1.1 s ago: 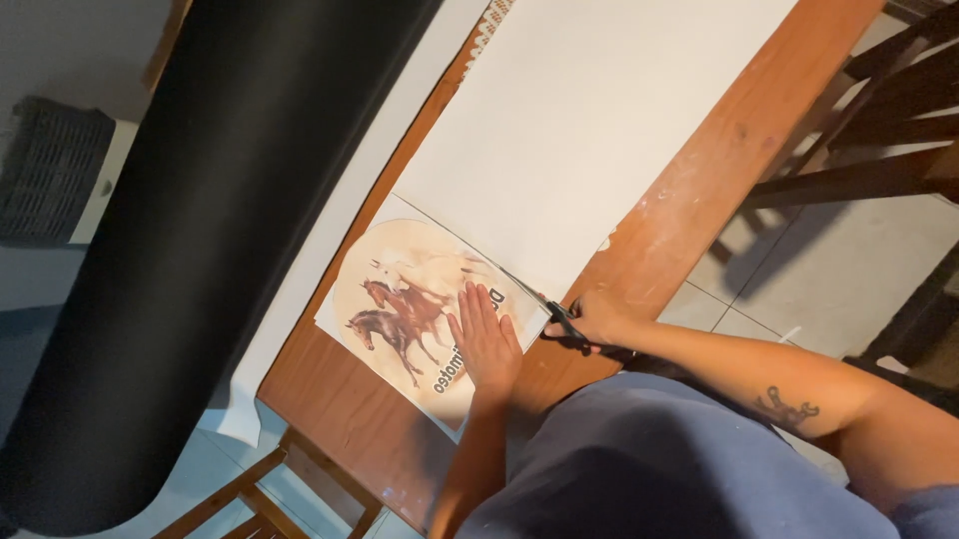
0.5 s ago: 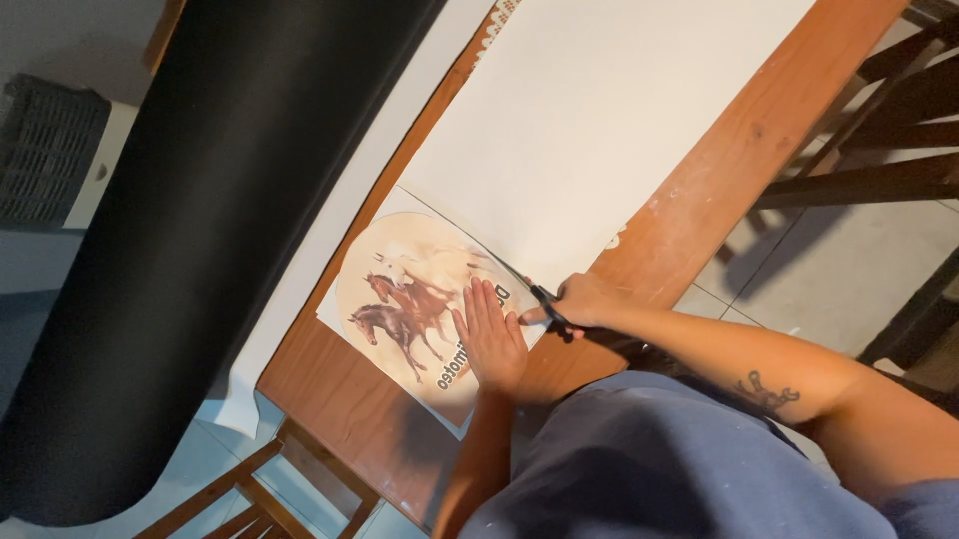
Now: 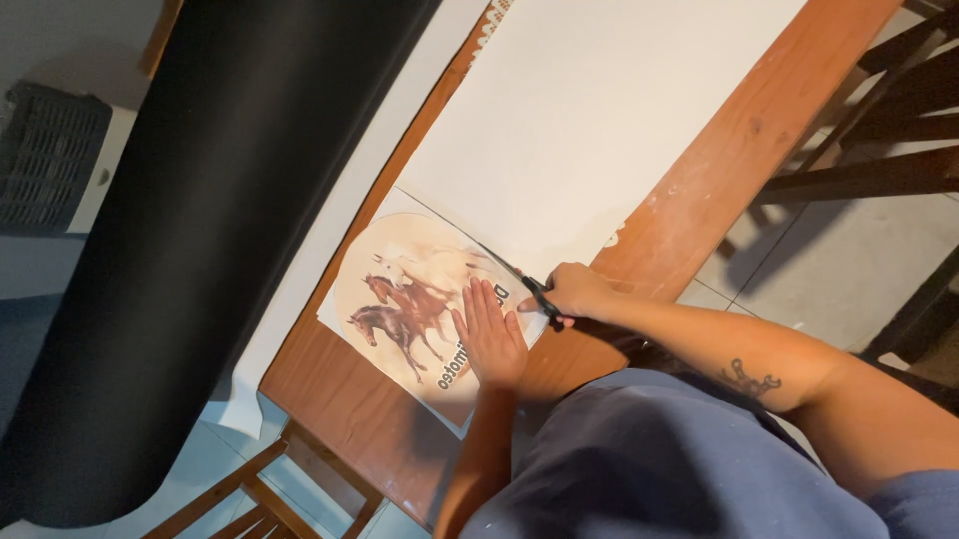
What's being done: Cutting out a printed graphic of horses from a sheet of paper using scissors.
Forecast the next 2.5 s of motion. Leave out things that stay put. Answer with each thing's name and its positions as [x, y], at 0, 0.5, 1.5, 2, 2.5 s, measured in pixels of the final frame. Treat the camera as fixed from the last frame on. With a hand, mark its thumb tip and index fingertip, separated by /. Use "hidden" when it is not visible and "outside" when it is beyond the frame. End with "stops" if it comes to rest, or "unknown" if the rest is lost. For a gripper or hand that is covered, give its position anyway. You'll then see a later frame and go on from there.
black-handled scissors: [529, 283] [514, 272] [500, 270] [485, 257] [477, 251]
left hand: [509, 310]/[487, 282] [510, 311]/[487, 282] [568, 319]/[540, 294] stops
right hand: [533, 302]/[549, 319] [519, 294]/[537, 310] [510, 290]/[521, 305] [496, 281]/[511, 292] [476, 279]/[503, 280]

